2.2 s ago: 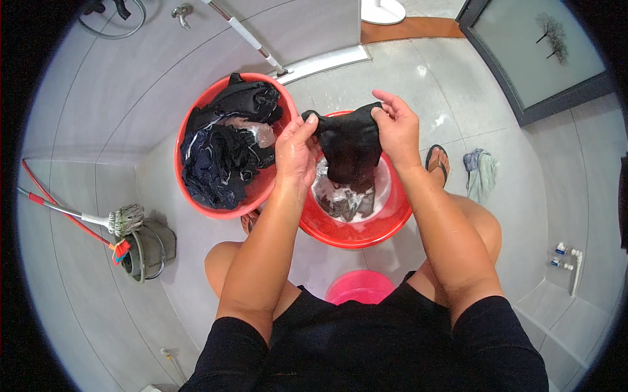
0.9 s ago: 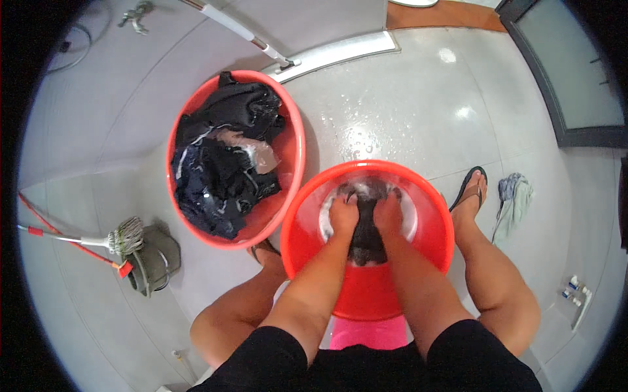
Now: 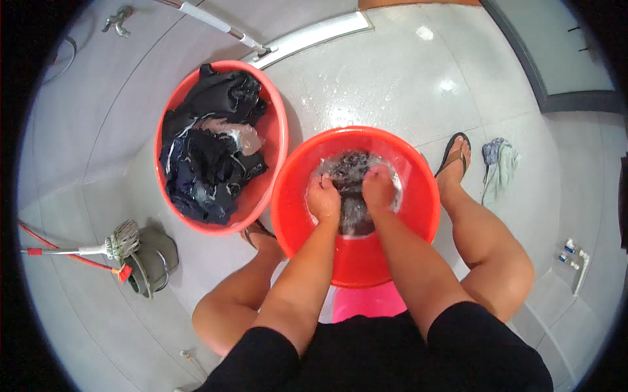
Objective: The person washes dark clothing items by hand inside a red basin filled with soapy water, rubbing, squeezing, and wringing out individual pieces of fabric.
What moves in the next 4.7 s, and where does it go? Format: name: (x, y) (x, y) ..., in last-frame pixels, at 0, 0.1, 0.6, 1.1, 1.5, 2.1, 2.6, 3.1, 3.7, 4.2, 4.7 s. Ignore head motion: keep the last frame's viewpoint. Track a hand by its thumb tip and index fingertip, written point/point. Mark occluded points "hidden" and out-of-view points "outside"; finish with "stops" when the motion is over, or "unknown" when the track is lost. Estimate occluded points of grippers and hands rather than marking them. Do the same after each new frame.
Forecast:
small black garment: (350, 186) (355, 189) (357, 220) (351, 195) (358, 221) (377, 137) (374, 204) (321, 196) (342, 193) (362, 236) (344, 182)
left hand: (332, 177)/(330, 181) (336, 173)/(331, 175) (349, 186)/(344, 181) (329, 191)/(301, 153) (294, 206)/(289, 194) (342, 150)/(360, 147) (351, 152)/(367, 151) (304, 151)/(319, 137) (317, 167)/(328, 160) (349, 151)/(362, 157) (337, 154)/(354, 159)
right hand: (365, 175)/(365, 173) (365, 175)/(368, 170) (353, 174)/(363, 168) (377, 197)/(377, 181) (398, 174)/(394, 170) (339, 155)/(342, 162) (345, 162)/(353, 170) (316, 215)/(328, 192) (337, 178)/(338, 166) (348, 163)/(355, 167) (335, 173)/(347, 176)

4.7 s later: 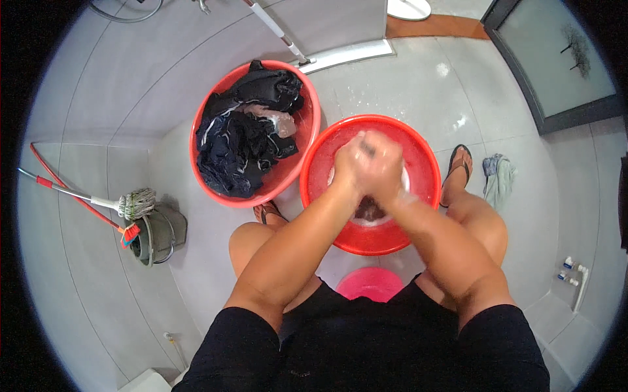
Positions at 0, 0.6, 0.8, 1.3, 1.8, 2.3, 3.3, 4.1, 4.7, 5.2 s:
small black garment: (367, 150) (381, 156) (363, 141) (372, 189) (375, 177) (345, 162) (381, 180) (353, 155) (373, 160) (362, 147)
left hand: (363, 131)/(376, 136) (356, 136)/(360, 142) (356, 135)/(364, 145) (366, 135)/(373, 147) (358, 128)/(371, 133) (331, 121)/(335, 124) (367, 131)/(378, 136) (334, 126)/(339, 123) (348, 131)/(360, 135) (346, 115)/(352, 119)
right hand: (362, 136)/(370, 143) (337, 150)/(343, 153) (354, 131)/(359, 136) (362, 135)/(368, 145) (360, 125)/(369, 135) (340, 150)/(342, 143) (367, 131)/(372, 141) (341, 144)/(342, 144) (336, 152)/(344, 156) (363, 145)/(364, 138)

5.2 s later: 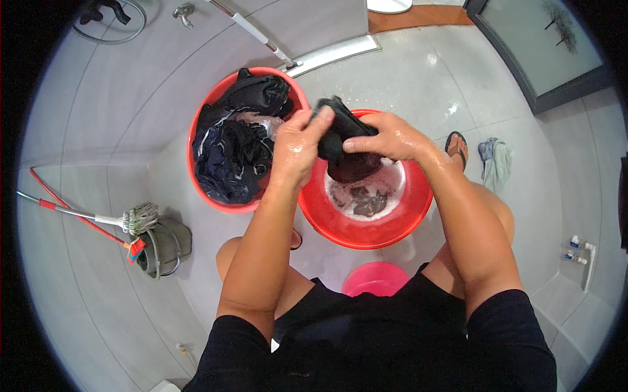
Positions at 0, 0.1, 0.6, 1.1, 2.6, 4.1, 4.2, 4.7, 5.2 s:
small black garment: (345, 142) (347, 140) (363, 174) (343, 160) (333, 149) (324, 133) (322, 147) (361, 170) (344, 134)
left hand: (326, 112)/(333, 115) (312, 107)/(322, 106) (344, 122)/(357, 122) (319, 121)/(333, 126) (291, 120)/(288, 116) (286, 115)/(301, 117) (294, 118)/(308, 121) (345, 130)/(354, 131) (284, 115)/(293, 113)
right hand: (346, 140)/(348, 132) (353, 134)/(354, 126) (336, 119)/(344, 125) (342, 129)/(349, 134) (344, 154)/(350, 145) (350, 129)/(336, 106) (310, 153)/(306, 136) (340, 116)/(355, 121) (375, 113)/(374, 115)

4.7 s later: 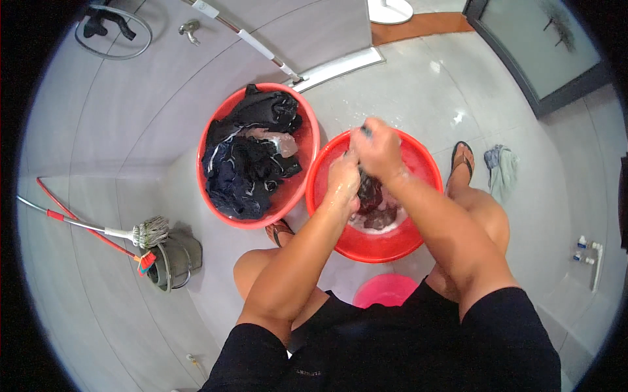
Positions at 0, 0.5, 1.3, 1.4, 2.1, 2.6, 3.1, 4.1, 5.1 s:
small black garment: (367, 186) (348, 152) (370, 180) (363, 181) (360, 179) (370, 180) (348, 154) (352, 153) (363, 177)
left hand: (349, 147)/(358, 147) (289, 135)/(297, 133) (359, 145)/(372, 156) (369, 156)/(372, 160) (316, 142)/(326, 141) (359, 139)/(373, 145) (311, 135)/(319, 131) (342, 131)/(349, 131) (363, 148)/(365, 156)
right hand: (344, 134)/(358, 138) (378, 130)/(377, 132) (347, 127)/(360, 133) (345, 115)/(361, 127) (316, 166)/(322, 164) (349, 119)/(353, 135) (361, 137)/(354, 133) (355, 150)/(351, 143) (342, 121)/(358, 133)

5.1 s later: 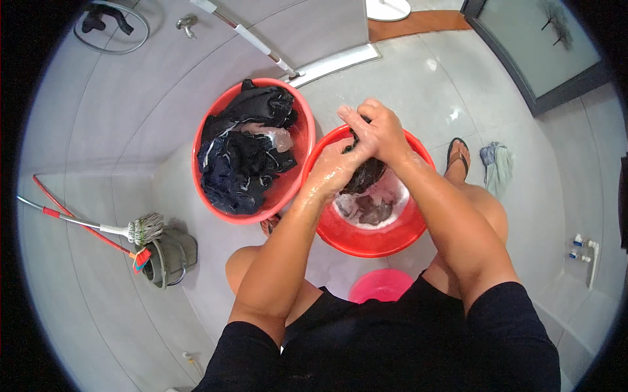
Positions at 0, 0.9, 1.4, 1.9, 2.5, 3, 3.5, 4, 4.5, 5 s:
small black garment: (364, 171) (372, 170) (350, 177) (332, 141) (317, 163) (343, 155) (365, 190) (355, 175) (338, 144) (351, 166)
left hand: (366, 141)/(367, 150) (333, 142)/(346, 139) (352, 136)/(356, 140) (286, 121)/(296, 118) (309, 133)/(326, 140) (326, 126)/(335, 123) (343, 132)/(351, 134) (355, 128)/(365, 127) (295, 118)/(295, 112) (338, 147)/(340, 145)
right hand: (345, 114)/(360, 127) (320, 143)/(330, 138) (340, 120)/(357, 128) (365, 140)/(359, 123) (313, 148)/(328, 146) (361, 142)/(368, 138) (340, 129)/(343, 137) (351, 109)/(343, 115) (360, 118)/(340, 126) (340, 138)/(347, 135)

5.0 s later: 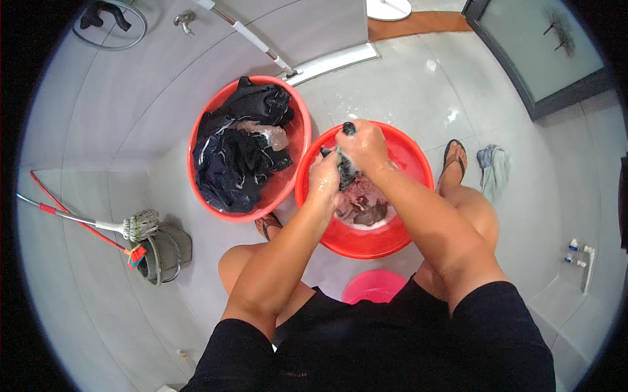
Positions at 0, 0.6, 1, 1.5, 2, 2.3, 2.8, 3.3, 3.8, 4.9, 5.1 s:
small black garment: (345, 167) (318, 183) (341, 162) (358, 153) (341, 171) (336, 148) (349, 152) (354, 167) (331, 163) (336, 164) (346, 164)
left hand: (333, 147)/(335, 145) (324, 145)/(333, 147) (312, 131)/(328, 132) (329, 126)/(347, 117) (306, 135)/(317, 131) (323, 144)/(337, 145) (306, 128)/(314, 125) (334, 143)/(344, 144) (322, 153)/(332, 152) (327, 149)/(324, 137) (342, 163)/(335, 138)
right hand: (335, 138)/(342, 135) (310, 179)/(316, 168) (360, 140)/(359, 153) (368, 130)/(354, 135) (344, 148)/(333, 144) (323, 155)/(336, 151) (359, 123)/(340, 124) (364, 123)/(362, 132) (321, 158)/(329, 151) (353, 138)/(362, 138) (344, 147)/(345, 153)

